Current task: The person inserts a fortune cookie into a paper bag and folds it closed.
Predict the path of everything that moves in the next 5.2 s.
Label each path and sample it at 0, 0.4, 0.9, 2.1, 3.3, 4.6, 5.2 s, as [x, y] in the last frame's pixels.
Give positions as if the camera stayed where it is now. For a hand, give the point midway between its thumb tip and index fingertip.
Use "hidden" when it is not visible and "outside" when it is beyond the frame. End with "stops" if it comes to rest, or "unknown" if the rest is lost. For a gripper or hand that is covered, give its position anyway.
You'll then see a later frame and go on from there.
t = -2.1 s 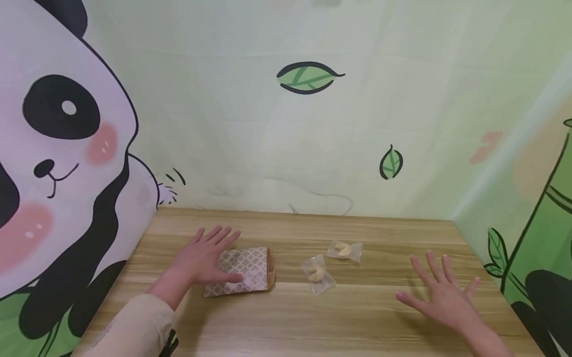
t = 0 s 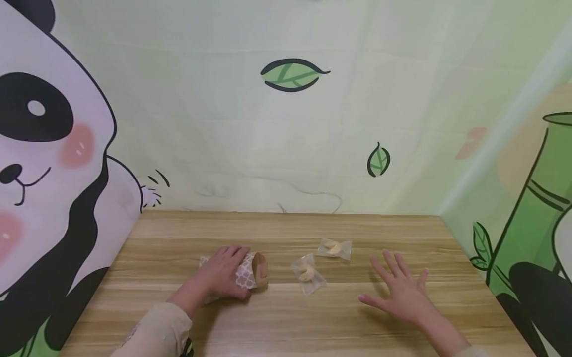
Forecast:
brown paper bag with white lattice pattern: [232, 273] [240, 274] [247, 277] [250, 277] [252, 276] [256, 279] [256, 279]
fortune cookie in clear wrapper: [308, 274] [308, 274] [308, 274] [306, 275] [299, 262] [290, 266] [285, 265]
left hand: [249, 263] [255, 266] [261, 267] [263, 270] [265, 269] [272, 268] [274, 266]
right hand: [355, 269] [343, 263] [322, 251] [304, 260] [300, 249] [291, 252] [287, 251]

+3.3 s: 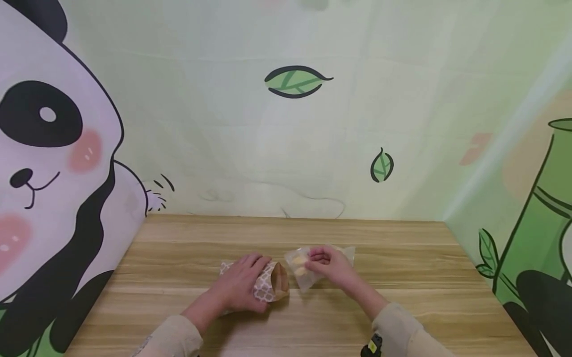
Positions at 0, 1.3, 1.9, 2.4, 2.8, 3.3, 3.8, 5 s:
brown paper bag with white lattice pattern: [255, 281] [258, 284] [259, 284] [261, 283] [262, 282] [264, 282] [267, 282] [270, 287]
fortune cookie in clear wrapper: [302, 267] [293, 270] [287, 269] [287, 271] [286, 272] [288, 271] hidden hidden
left hand: [268, 273] [275, 273] [277, 271] [278, 269] [280, 268] [281, 267] [281, 265] [284, 269]
right hand: [302, 254] [293, 257] [289, 256] [288, 259] [288, 261] [294, 258] [296, 264] [322, 247]

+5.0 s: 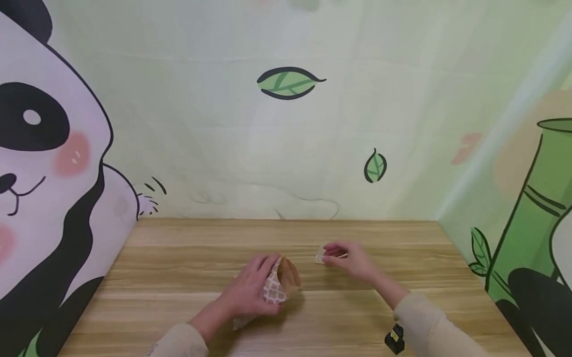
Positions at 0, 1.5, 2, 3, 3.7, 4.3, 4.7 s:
fortune cookie in clear wrapper: [332, 255] [333, 259] [334, 260] [325, 254] [305, 265] [297, 262] [293, 261]
right hand: [317, 248] [331, 254] [333, 256] [328, 247] [313, 257] [305, 252] [301, 252]

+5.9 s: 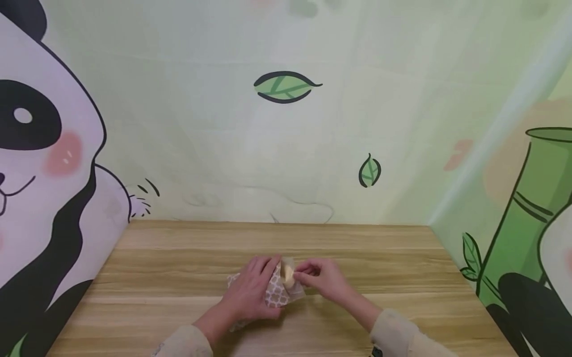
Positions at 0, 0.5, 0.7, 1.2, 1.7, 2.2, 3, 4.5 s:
brown paper bag with white lattice pattern: [264, 294] [267, 292] [268, 293] [270, 293] [272, 292] [274, 291] [280, 289] [287, 295]
left hand: [280, 273] [283, 273] [283, 273] [285, 273] [284, 273] [283, 272] [287, 266] [276, 255]
right hand: [291, 268] [289, 270] [294, 265] [296, 271] [297, 271] [297, 268] [301, 258] [316, 258]

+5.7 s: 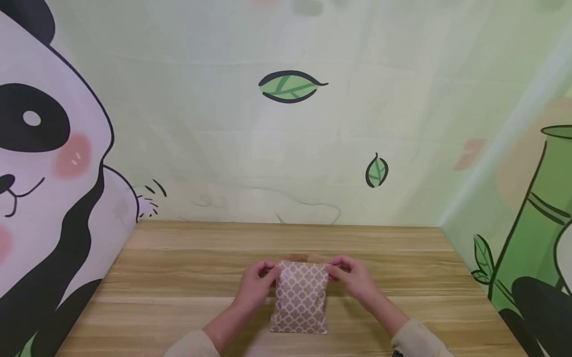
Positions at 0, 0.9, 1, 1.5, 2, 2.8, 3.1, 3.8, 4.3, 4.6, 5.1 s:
brown paper bag with white lattice pattern: [301, 296] [302, 297] [302, 297] [300, 298] [301, 300] [301, 303] [303, 305] [305, 308] stops
right hand: [320, 260] [321, 260] [320, 260] [319, 262] [319, 263] [319, 263] [318, 263] [318, 263] [315, 252] [301, 265] [300, 269]

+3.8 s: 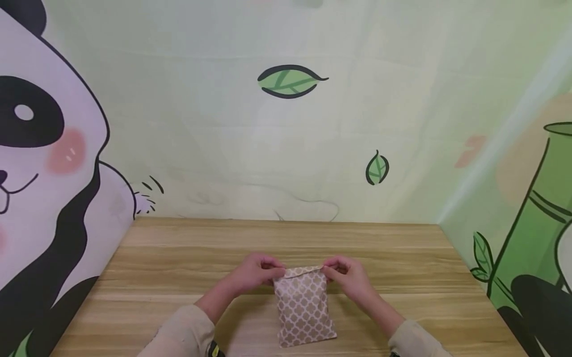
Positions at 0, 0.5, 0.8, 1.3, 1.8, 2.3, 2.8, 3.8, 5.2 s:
right hand: [317, 261] [314, 250] [300, 263] [299, 267] [300, 267] [293, 264] [293, 268] [306, 272] [316, 274]

